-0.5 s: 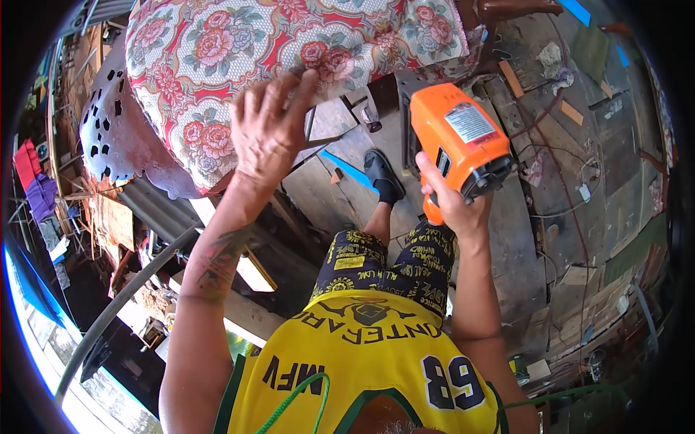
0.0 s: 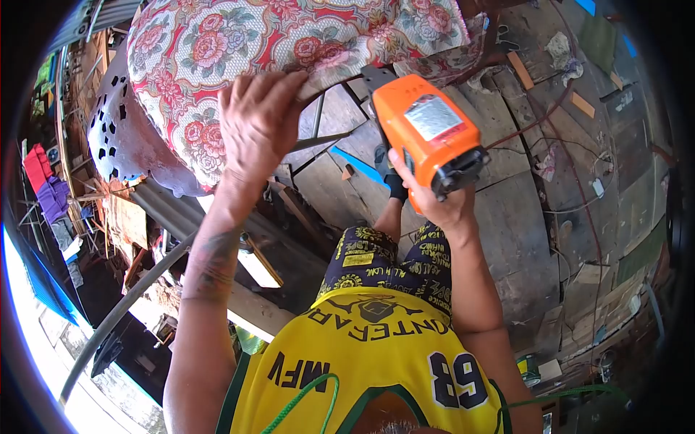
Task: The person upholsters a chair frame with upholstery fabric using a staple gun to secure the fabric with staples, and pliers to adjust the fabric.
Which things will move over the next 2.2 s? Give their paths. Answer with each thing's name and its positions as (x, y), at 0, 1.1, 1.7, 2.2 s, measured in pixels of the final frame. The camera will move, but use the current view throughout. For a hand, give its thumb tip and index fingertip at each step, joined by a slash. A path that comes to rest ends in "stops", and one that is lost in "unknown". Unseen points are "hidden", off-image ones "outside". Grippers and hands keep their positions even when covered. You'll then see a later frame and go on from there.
orange staple gun: (426, 132) (366, 106) (363, 101) (455, 167)
left hand: (298, 94)/(305, 70) (295, 111)/(305, 91) (295, 114)/(307, 87) (276, 96)/(276, 83)
right hand: (400, 175)/(384, 150) (355, 152)/(330, 131) (356, 151)/(328, 124) (414, 191)/(428, 183)

